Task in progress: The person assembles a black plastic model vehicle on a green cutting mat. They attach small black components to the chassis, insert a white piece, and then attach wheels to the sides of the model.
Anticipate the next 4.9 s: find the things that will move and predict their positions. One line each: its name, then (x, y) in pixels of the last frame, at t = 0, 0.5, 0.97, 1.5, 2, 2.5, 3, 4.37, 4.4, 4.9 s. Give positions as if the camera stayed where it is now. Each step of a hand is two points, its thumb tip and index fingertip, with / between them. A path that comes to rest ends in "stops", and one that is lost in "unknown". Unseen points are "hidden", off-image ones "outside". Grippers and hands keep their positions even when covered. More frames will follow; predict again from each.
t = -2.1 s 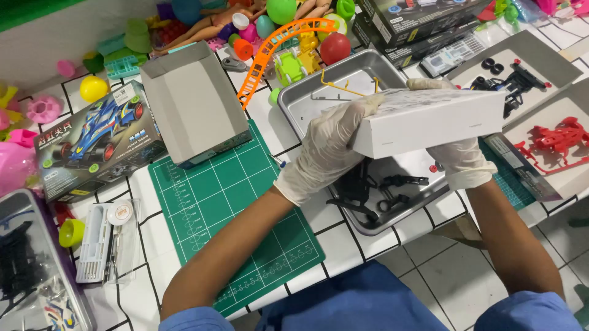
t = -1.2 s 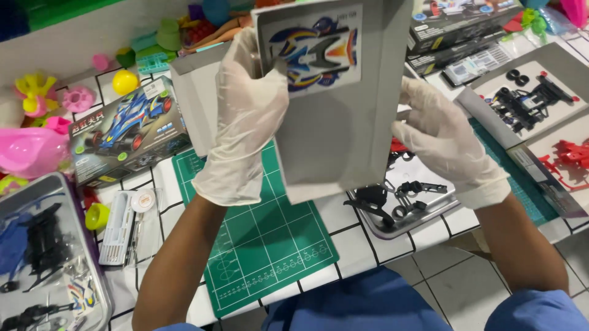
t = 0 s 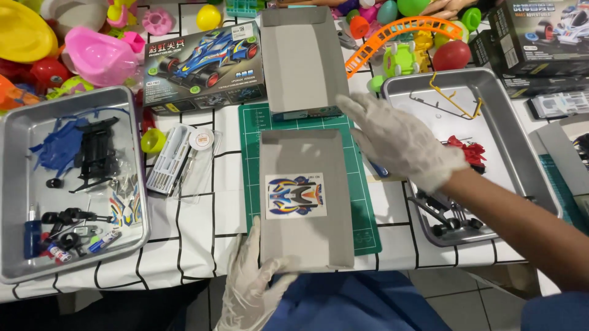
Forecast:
grey cardboard box tray with sticker sheet: (306, 200) (262, 158) (301, 162) (308, 173) (298, 142) (340, 49) (304, 55) (308, 53) stops
printed box lid with grey inside: (304, 63) (324, 111) (348, 165) (309, 176) (300, 149) (342, 81) (304, 86) stops
model kit box with blue race car picture: (203, 67) (203, 67) (203, 67) (203, 67) (203, 67) (202, 70) (186, 55) (192, 56) stops
black plastic car chassis: (433, 200) (433, 200) (433, 200) (433, 200) (433, 200) (433, 200) (433, 200) (436, 183) (437, 183) (453, 164)
red plastic car body shell: (465, 152) (465, 152) (465, 152) (465, 152) (465, 152) (465, 152) (465, 152) (489, 138) (486, 140) (482, 147)
left hand: (297, 270)/(277, 255) (254, 250)/(240, 245) (286, 236)/(264, 234) (280, 248)/(272, 226) (253, 188)/(240, 143) (270, 98)/(234, 55) (239, 99)/(225, 48) (417, 208)/(436, 196) (418, 210)/(436, 199) (419, 171)/(430, 158)
right hand: (353, 129)/(338, 101) (350, 169)/(336, 166) (355, 250)/(336, 237) (390, 150)/(359, 127) (358, 120)/(341, 108) (400, 74)/(398, 62) (356, 92)/(358, 84) (512, 147)/(507, 134) (510, 148)/(506, 136) (514, 127)/(504, 114)

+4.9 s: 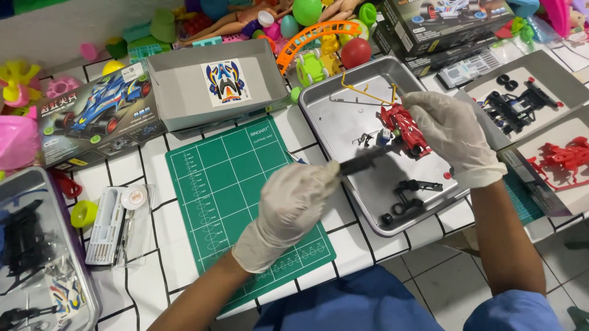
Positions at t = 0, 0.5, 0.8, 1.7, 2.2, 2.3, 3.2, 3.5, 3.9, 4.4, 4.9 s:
black plastic car chassis: (361, 163) (280, 181) (274, 211) (229, 227) stops
red plastic car body shell: (404, 130) (409, 127) (409, 127) (409, 127) (409, 127) (409, 127) (429, 107) (406, 133) (425, 162) (421, 165) (421, 165)
left hand: (328, 180)/(332, 166) (244, 217)/(239, 197) (227, 241)/(225, 220) (235, 259)/(213, 243) (237, 289)/(221, 258) (233, 291)/(218, 261) (223, 286)/(210, 260) (216, 294)/(203, 261) (212, 290)/(200, 262) (191, 275)/(208, 274) (219, 282)/(206, 259)
right hand: (414, 110)/(404, 100) (321, 178)/(316, 177) (312, 196)/(305, 196) (438, 183)/(433, 166) (400, 184)/(392, 170) (397, 178)/(389, 172) (431, 125)/(435, 127) (415, 152)/(412, 149) (411, 190)/(434, 184) (396, 135)/(393, 116) (372, 137)/(363, 132)

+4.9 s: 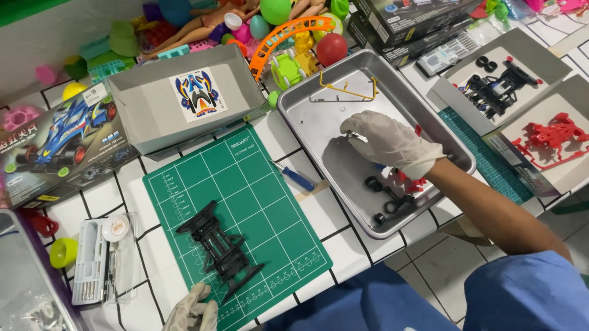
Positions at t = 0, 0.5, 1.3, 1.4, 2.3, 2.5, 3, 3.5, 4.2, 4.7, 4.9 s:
small metal contact clip: (351, 135) (340, 163) (244, 302) (236, 300) (236, 286) (234, 284) (228, 284) (221, 283) (223, 284) (213, 281) (210, 272)
left hand: (214, 304)/(198, 281) (234, 308)/(224, 284) (241, 307)/(235, 309) (228, 304)/(225, 304) (240, 291)/(231, 295) (240, 296)/(232, 297) (205, 315)/(232, 293) (224, 292)/(211, 292) (225, 291)/(221, 286) (219, 283)/(211, 283) (218, 283)/(205, 279)
right hand: (355, 137)/(345, 132) (345, 164)/(341, 157) (254, 296)/(248, 290) (253, 289)/(247, 285) (243, 287)/(242, 282) (244, 284)/(240, 275) (238, 283)/(233, 276) (229, 277)/(226, 274) (224, 289)/(220, 279) (214, 287)/(207, 277) (213, 269)/(202, 265)

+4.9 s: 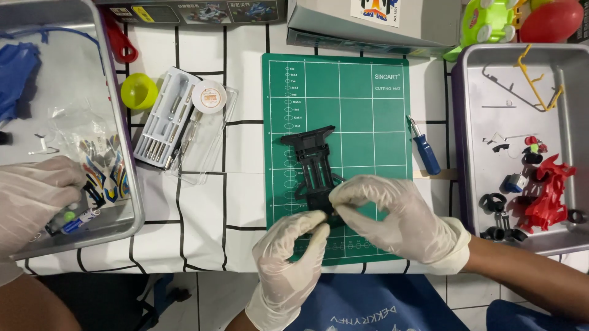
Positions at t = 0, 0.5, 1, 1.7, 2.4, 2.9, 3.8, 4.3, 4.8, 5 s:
small metal contact clip: (331, 211) (319, 200) (324, 209) (327, 212) (324, 203) (317, 215) (326, 199) (318, 195) (316, 191) (313, 190)
left hand: (328, 225)/(323, 216) (317, 208)/(317, 200) (318, 214)/(319, 212) (328, 222)/(324, 218) (321, 206)/(316, 200) (323, 211)/(315, 194) (314, 223)/(311, 212) stops
right hand: (337, 210)/(331, 202) (316, 200)/(312, 192) (329, 214)/(320, 203) (329, 211)/(324, 196) (329, 208)/(324, 200) (336, 220)/(317, 211) (336, 195)/(329, 200) (325, 196)/(321, 199) (317, 198)/(331, 194) (314, 195)/(325, 191)

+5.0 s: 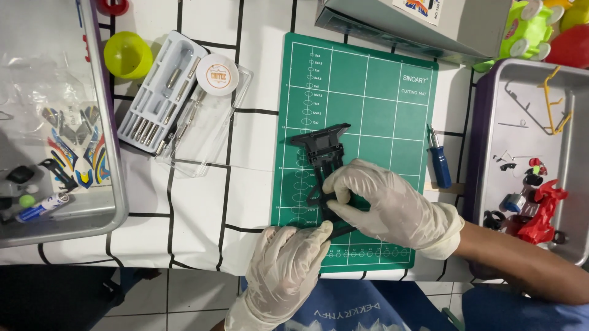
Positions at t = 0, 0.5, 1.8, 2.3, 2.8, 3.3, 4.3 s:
left hand: (327, 231)/(330, 222) (329, 230)/(329, 223) (327, 234)/(327, 224) (330, 233)/(329, 226) (337, 242)/(335, 227) (330, 236)/(333, 219) (411, 285)/(419, 271)
right hand: (330, 205)/(347, 203) (339, 200)/(353, 205) (366, 228)/(364, 229) (380, 232)/(385, 236) (528, 210)/(534, 167) (545, 179)/(544, 158) (425, 298)/(428, 290)

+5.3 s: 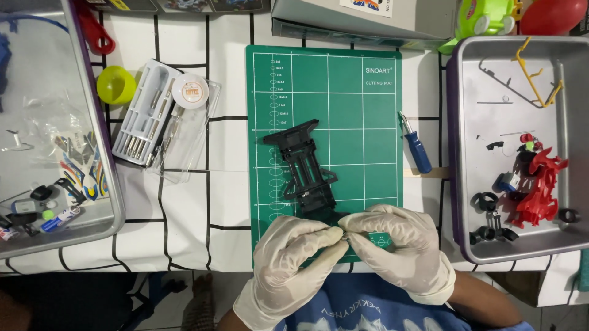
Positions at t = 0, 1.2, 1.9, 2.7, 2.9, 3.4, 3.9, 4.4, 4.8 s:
small silvery-white contact strip: (345, 234) (350, 226) (343, 234) (352, 196) (330, 180) (309, 170) (308, 181) (307, 184) (306, 176)
left hand: (347, 236)/(338, 233) (330, 229)/(324, 221) (335, 234)/(319, 262) (317, 230)/(288, 205) (316, 231)/(286, 205) (317, 229)/(286, 200) (316, 229)/(289, 196) stops
right hand: (348, 236)/(351, 228) (358, 231)/(368, 206) (347, 235)/(351, 223) (357, 205)/(350, 175) (374, 191)/(341, 160) (319, 178)/(307, 165) (316, 189)/(304, 173) (316, 189)/(304, 178) (330, 181)/(307, 168)

